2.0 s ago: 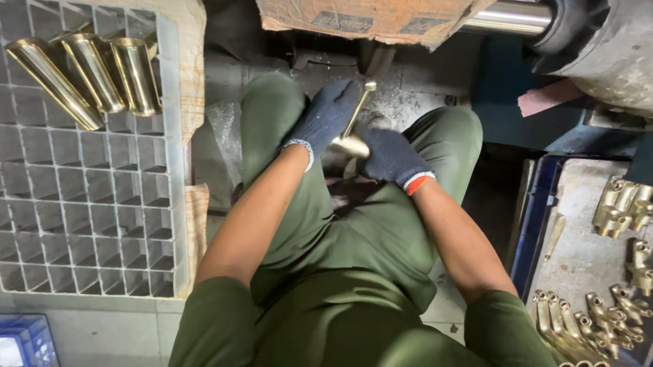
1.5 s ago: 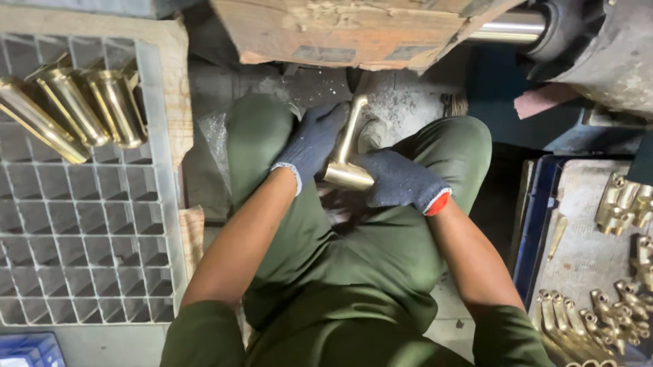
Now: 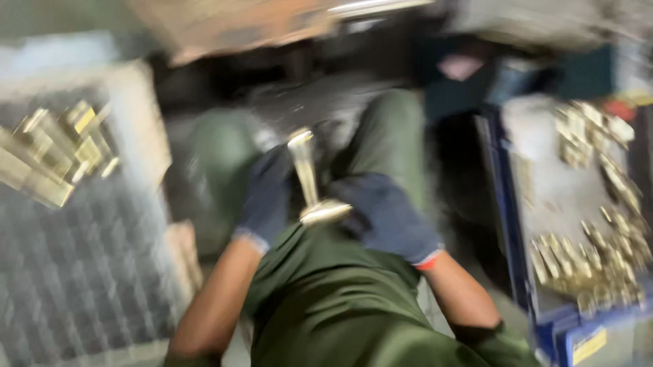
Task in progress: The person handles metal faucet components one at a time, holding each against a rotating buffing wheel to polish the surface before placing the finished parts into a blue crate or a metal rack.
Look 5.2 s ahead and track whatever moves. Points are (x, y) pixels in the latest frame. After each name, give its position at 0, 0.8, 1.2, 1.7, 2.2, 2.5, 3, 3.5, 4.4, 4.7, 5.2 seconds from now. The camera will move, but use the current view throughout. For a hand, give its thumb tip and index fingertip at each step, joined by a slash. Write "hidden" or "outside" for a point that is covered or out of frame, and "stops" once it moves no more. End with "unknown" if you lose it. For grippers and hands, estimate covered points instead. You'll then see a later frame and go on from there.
brass faucet body with spout: (320, 209) (317, 123) (322, 171) (342, 213) (361, 226) (355, 200) (319, 150) (318, 164) (301, 133) (338, 193) (353, 203)
left hand: (286, 158)/(298, 151) (289, 101)/(299, 101) (289, 135)/(302, 139) (330, 216)/(316, 176) (337, 230)/(336, 195) (331, 215)/(327, 180) (293, 114)/(291, 97) (287, 115)/(288, 104) (292, 114)/(295, 111) (298, 158)/(305, 145) (323, 208)/(329, 184)
right hand: (346, 229)/(333, 190) (325, 142)/(314, 118) (333, 189)/(320, 161) (342, 232)/(336, 201) (341, 223)/(338, 198) (348, 233)/(344, 188) (317, 148)/(310, 143) (319, 159)/(314, 155) (301, 120)/(290, 126) (332, 213)/(329, 193) (335, 216)/(339, 185)

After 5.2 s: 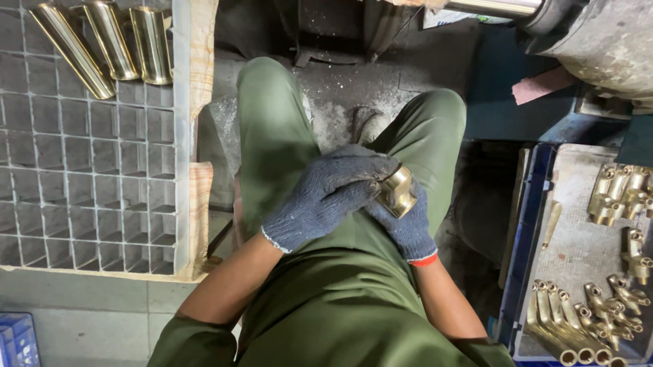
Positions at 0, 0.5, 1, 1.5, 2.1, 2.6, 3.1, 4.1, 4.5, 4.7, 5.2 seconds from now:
brass faucet body with spout: (396, 192) (392, 193) (399, 188) (412, 200) (399, 214) (404, 216) (395, 224) (355, 111) (355, 118) (362, 120) (352, 110)
left hand: (374, 187)/(389, 165) (369, 166)/(386, 147) (376, 183)/(389, 144) (388, 244)/(398, 187) (363, 137)/(376, 125) (369, 145)/(378, 123) (363, 135)/(378, 137) (330, 51)/(345, 60) (325, 61)/(343, 73) (335, 68)/(353, 78) (324, 59)/(346, 69)
right hand: (365, 200)/(379, 169) (365, 211)/(385, 188) (368, 215)/(381, 173) (377, 221)/(380, 176) (391, 240)/(384, 195) (415, 240)/(392, 194) (368, 250)/(369, 216) (336, 126)/(340, 106) (339, 147)/(337, 132) (343, 143)/(346, 124) (338, 135)/(339, 113)

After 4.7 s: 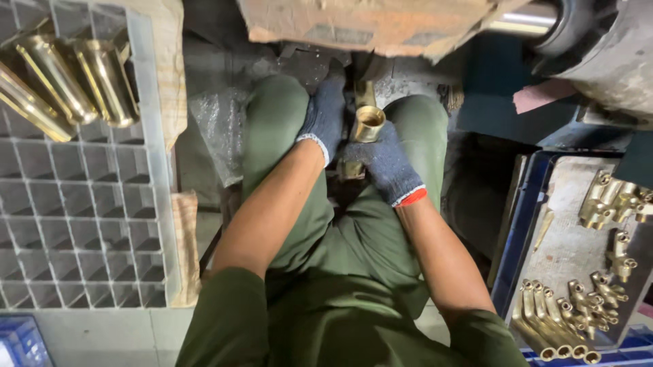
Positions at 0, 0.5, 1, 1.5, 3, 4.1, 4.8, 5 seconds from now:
brass faucet body with spout: (364, 128) (355, 119) (355, 105) (374, 147) (361, 112) (386, 186) (354, 124) (360, 124)
left hand: (338, 73)/(356, 83) (326, 62)/(348, 73) (330, 51)/(354, 54) (335, 84)/(354, 94) (332, 66)/(350, 77) (346, 135)/(354, 107) (335, 64)/(347, 80) (328, 66)/(345, 81)
right hand: (345, 153)/(348, 134) (340, 147)/(341, 123) (343, 131)/(341, 113) (353, 182)/(354, 161) (342, 132)/(344, 105) (361, 221)/(363, 194) (340, 138)/(342, 119) (347, 147)/(344, 131)

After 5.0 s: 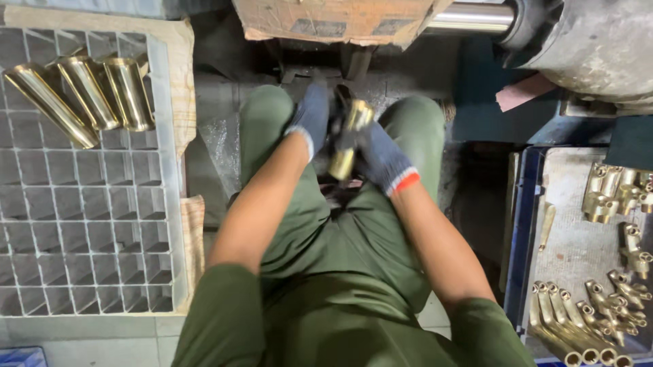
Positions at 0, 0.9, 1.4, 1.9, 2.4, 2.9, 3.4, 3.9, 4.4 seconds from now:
brass faucet body with spout: (353, 128) (343, 134) (380, 195) (394, 209) (369, 117) (369, 108) (371, 115) (376, 132) (379, 115)
left hand: (322, 78)/(339, 91) (321, 88)/(338, 93) (290, 163)/(334, 154) (257, 183)/(311, 176) (288, 140)/(299, 121) (287, 135)/(305, 122) (277, 112)/(304, 111) (279, 134)/(308, 129) (300, 130)/(315, 118)
right hand: (341, 148)/(338, 133) (336, 147)/(335, 135) (366, 225)/(378, 190) (386, 228)/(405, 198) (367, 136)/(375, 116) (364, 129)/(369, 108) (359, 129)/(363, 117) (368, 150)/(380, 129) (367, 129)/(373, 106)

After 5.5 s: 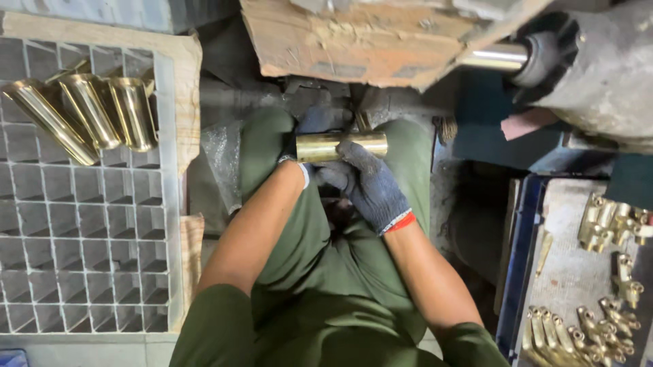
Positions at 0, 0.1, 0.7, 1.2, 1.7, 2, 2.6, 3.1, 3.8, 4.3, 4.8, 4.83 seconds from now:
brass faucet body with spout: (342, 146) (338, 141) (358, 176) (399, 243) (403, 232) (382, 235) (373, 225) (371, 228) (389, 220) (380, 111) (371, 98) (371, 98)
left hand: (337, 88)/(354, 103) (333, 86)/(351, 100) (311, 109)/(335, 120) (353, 189)/(382, 176) (339, 170)/(361, 166) (323, 169)/(346, 165) (337, 235)/(353, 234) (357, 232)/(367, 238) (351, 220)/(355, 223) (339, 112)/(349, 119) (329, 114)/(331, 118) (331, 111)/(333, 117)
right hand: (348, 146)/(331, 147) (346, 141)/(331, 143) (363, 195)/(341, 170) (401, 249)/(378, 230) (376, 262)/(383, 225) (367, 271)/(386, 243) (386, 238)/(391, 207) (392, 248)/(390, 208) (440, 223)/(443, 181) (413, 131)/(420, 106) (411, 86)/(403, 82) (412, 84)/(403, 82)

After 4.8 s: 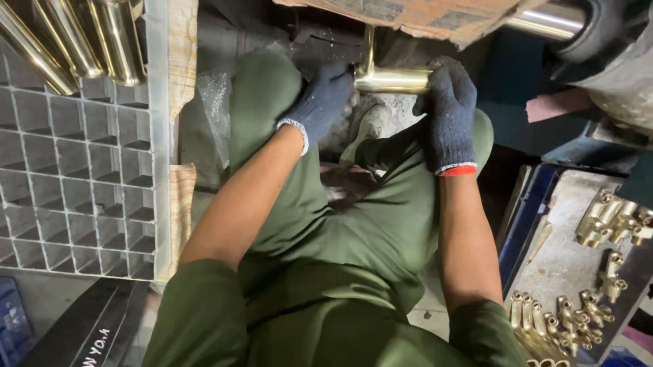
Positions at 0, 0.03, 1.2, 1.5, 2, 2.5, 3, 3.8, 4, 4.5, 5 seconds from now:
brass faucet body with spout: (390, 79) (390, 78) (385, 120) (383, 82) (374, 86) (363, 86) (349, 85) (355, 84) (364, 83) stops
left hand: (342, 90)/(343, 96) (344, 87)/(346, 94) (347, 106)/(354, 97) (341, 77)/(349, 71) (324, 72)/(332, 62) (315, 83)/(317, 93) (302, 84)/(308, 88) (303, 96)/(303, 95) (320, 90)/(323, 86) (330, 86)/(334, 97) (319, 77)/(327, 90)
right hand: (437, 70)/(428, 64) (438, 67)/(428, 65) (415, 129)/(410, 120) (421, 81)/(408, 82) (410, 90)/(397, 88) (407, 91)/(395, 88) (394, 93)/(377, 90) (397, 84)/(385, 90) (400, 87)/(389, 91) (403, 92)/(390, 100) (409, 92)/(395, 98)

